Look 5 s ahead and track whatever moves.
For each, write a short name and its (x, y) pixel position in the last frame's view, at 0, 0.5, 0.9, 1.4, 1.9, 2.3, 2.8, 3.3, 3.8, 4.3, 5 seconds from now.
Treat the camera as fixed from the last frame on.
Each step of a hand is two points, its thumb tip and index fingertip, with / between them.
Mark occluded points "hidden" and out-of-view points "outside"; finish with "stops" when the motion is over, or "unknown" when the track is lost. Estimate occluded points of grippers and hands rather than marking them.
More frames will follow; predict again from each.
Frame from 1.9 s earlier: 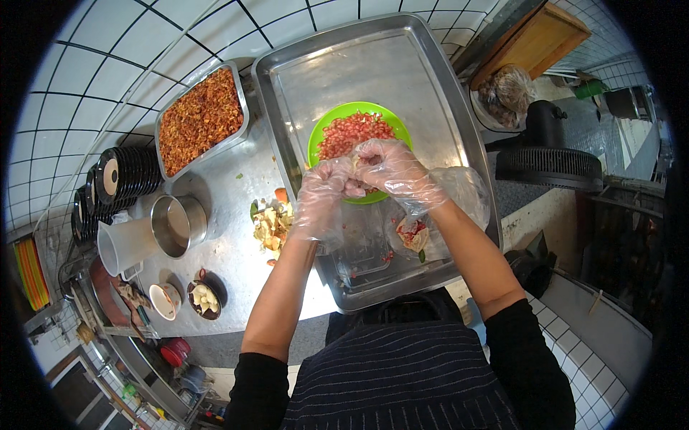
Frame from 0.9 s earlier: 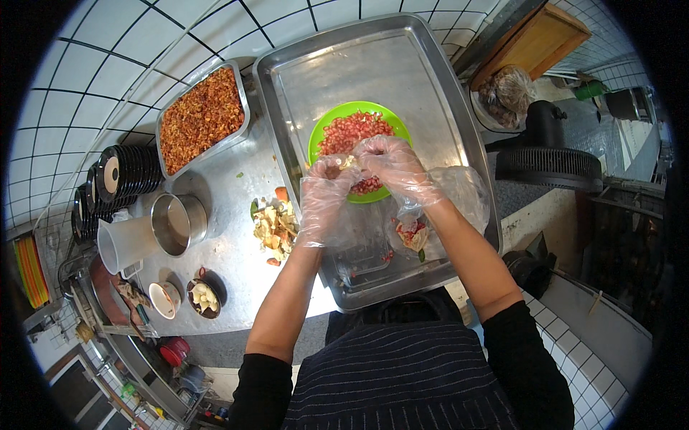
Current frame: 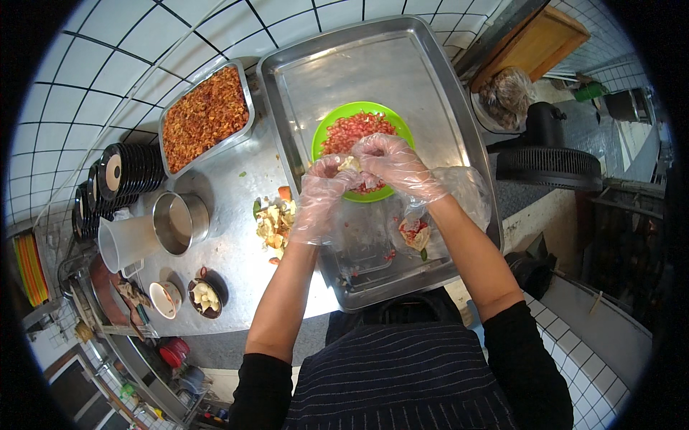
pale pomegranate rind piece: (349, 166) (272, 206) hidden hidden hidden hidden hidden hidden hidden hidden hidden
left hand: (354, 172)/(348, 160) (280, 211)/(274, 199) (288, 236)/(278, 209) (309, 240)/(293, 216) (341, 174)/(333, 164) (344, 174)/(336, 166) (356, 154)/(354, 151) (362, 154)/(360, 153) (350, 151)/(350, 147) (322, 180)/(325, 175) (319, 205)/(324, 203)
right hand: (361, 155)/(357, 154) (369, 143)/(362, 134) (387, 136)/(382, 131) (358, 136)/(362, 133) (369, 133)/(372, 134) (364, 139)/(367, 139) (367, 146)/(367, 152) (371, 150)/(371, 152) (376, 143)/(373, 140) (370, 177)/(366, 161) (377, 138)/(372, 136)

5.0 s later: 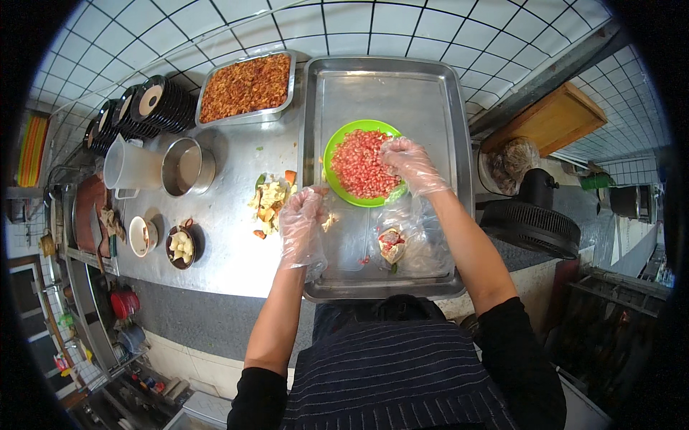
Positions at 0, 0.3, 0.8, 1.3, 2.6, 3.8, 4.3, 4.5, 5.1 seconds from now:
left hand: (318, 193)/(323, 193) (323, 194)/(326, 194) (375, 264)/(429, 265) (276, 353)/(448, 386) (209, 246)/(230, 221) (291, 215)/(312, 206) (290, 211)/(302, 199) (289, 214)/(289, 204) (376, 233)/(375, 230)
right hand: (385, 156)/(381, 154) (398, 146)/(387, 146) (394, 146)/(386, 148) (401, 142)/(376, 144) (395, 165)/(364, 169) unknown

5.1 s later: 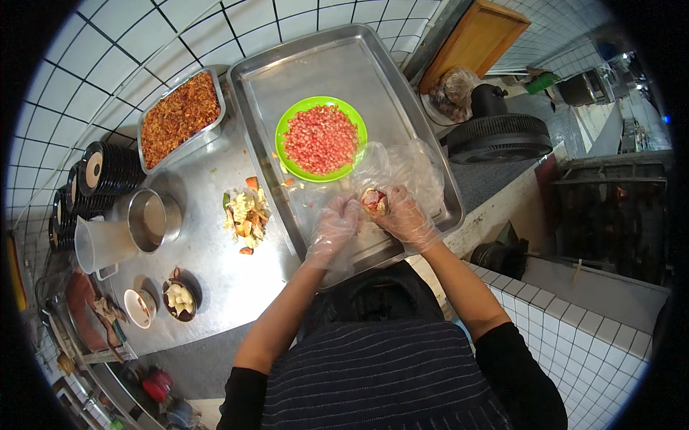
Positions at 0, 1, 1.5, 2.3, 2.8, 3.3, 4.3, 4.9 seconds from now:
pomegranate chunk with rind: (375, 202) (377, 199) (376, 199) (341, 127) (370, 177) (381, 204) stops
small red pomegranate segment: hidden hidden (360, 203) (309, 143) (305, 163) (321, 177) (330, 163) (326, 161)
left hand: (355, 203)/(353, 201) (361, 185)/(356, 185) (353, 179)/(356, 181) (301, 124)/(308, 131) (284, 145)/(307, 146) (293, 164)/(320, 159) (316, 156)/(324, 145) (312, 155)/(322, 145)
right hand: (372, 217)/(381, 189) (376, 215)/(367, 182) (383, 211)/(367, 184) (348, 143)/(330, 118) (378, 188)/(358, 162) (390, 214)/(378, 192) (337, 152)/(339, 153) (332, 151)/(333, 152)

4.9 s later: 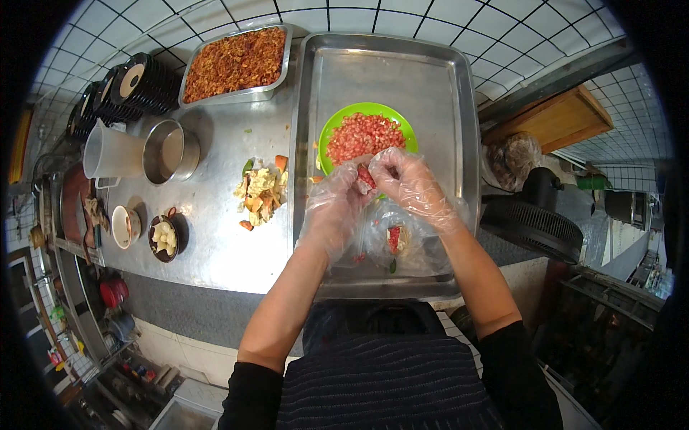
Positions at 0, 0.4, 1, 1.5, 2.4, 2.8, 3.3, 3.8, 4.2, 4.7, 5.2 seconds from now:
small red pomegranate segment: (365, 178) (354, 176) (240, 194) (235, 199) (254, 184) (228, 189) (239, 188) (301, 176) (317, 176) (279, 198) (253, 219)
white pomegranate membrane scrap: hidden (369, 166) (286, 168) hidden hidden hidden hidden hidden hidden hidden hidden
left hand: (354, 166)/(368, 159) (335, 162)/(354, 154) (219, 190)/(238, 174) (217, 198)/(230, 184) (242, 180)/(255, 166) (213, 187)/(221, 178) (219, 183)/(236, 171) (294, 192)/(301, 156) (305, 190)/(313, 159) (272, 206)/(281, 190) (251, 221)/(257, 210)
right hand: (375, 172)/(376, 172) (378, 158)/(382, 161) (294, 167)/(296, 167) (250, 203)/(244, 193) (264, 196)/(260, 189) (279, 188)/(276, 183) (274, 190)/(269, 177) (307, 192)/(309, 168) (317, 190)/(324, 167) (276, 207)/(281, 185) (262, 223)/(259, 208)

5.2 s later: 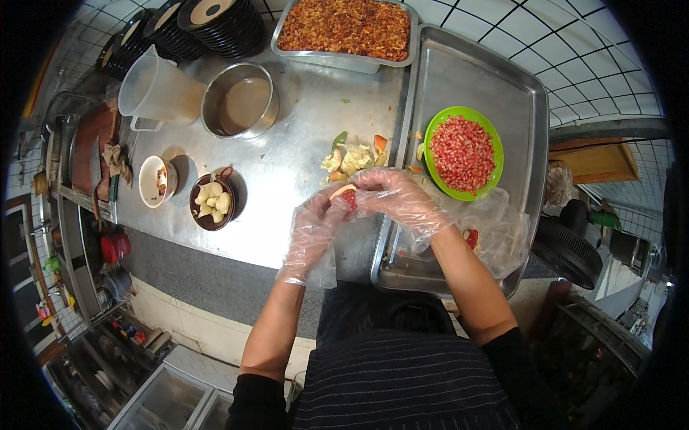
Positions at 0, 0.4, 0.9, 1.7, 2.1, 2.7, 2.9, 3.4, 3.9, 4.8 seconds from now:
small red pomegranate segment: (346, 197) (344, 192) (338, 188) stops
left hand: (346, 200)/(348, 188) (342, 194)/(342, 184) (337, 188)/(339, 180) (336, 189)/(335, 178) (333, 190)/(333, 180) (332, 190)/(334, 182) (335, 193)/(336, 183) (335, 195)/(334, 182) (335, 194)/(334, 183) (327, 190)/(329, 182)
right hand: (358, 203)/(352, 186) (350, 197)/(347, 192) (351, 194)/(342, 183) (346, 189)/(338, 179) stops

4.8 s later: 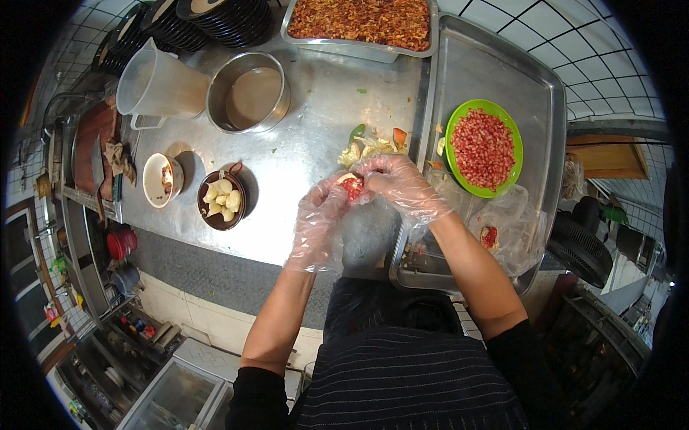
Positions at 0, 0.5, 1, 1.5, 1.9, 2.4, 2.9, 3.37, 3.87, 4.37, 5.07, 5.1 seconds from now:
small red pomegranate segment: (351, 186) (351, 187) (351, 188) (345, 188) (347, 190) (370, 180) (479, 154) (514, 145) (498, 144) (501, 143) (494, 141) (495, 141)
left hand: (344, 187)/(346, 177) (346, 189)/(346, 176) (337, 186)/(345, 178) (329, 185)/(343, 180) (330, 184)/(343, 179) (355, 171)/(362, 165) (478, 158)/(471, 143) (512, 155)/(507, 137) (493, 143)/(489, 135) (498, 146)/(488, 132) (488, 147)/(482, 131) (489, 144)/(483, 130)
right hand: (362, 186)/(354, 177) (360, 190)/(353, 174) (371, 182)/(360, 175) (370, 169)/(366, 163) (371, 176)/(366, 167) (385, 184)/(380, 166) (490, 168)/(495, 153) (522, 154)/(522, 146) (506, 151)/(507, 144) (509, 151)/(511, 144) (503, 148)/(505, 141) (503, 148)/(506, 141)

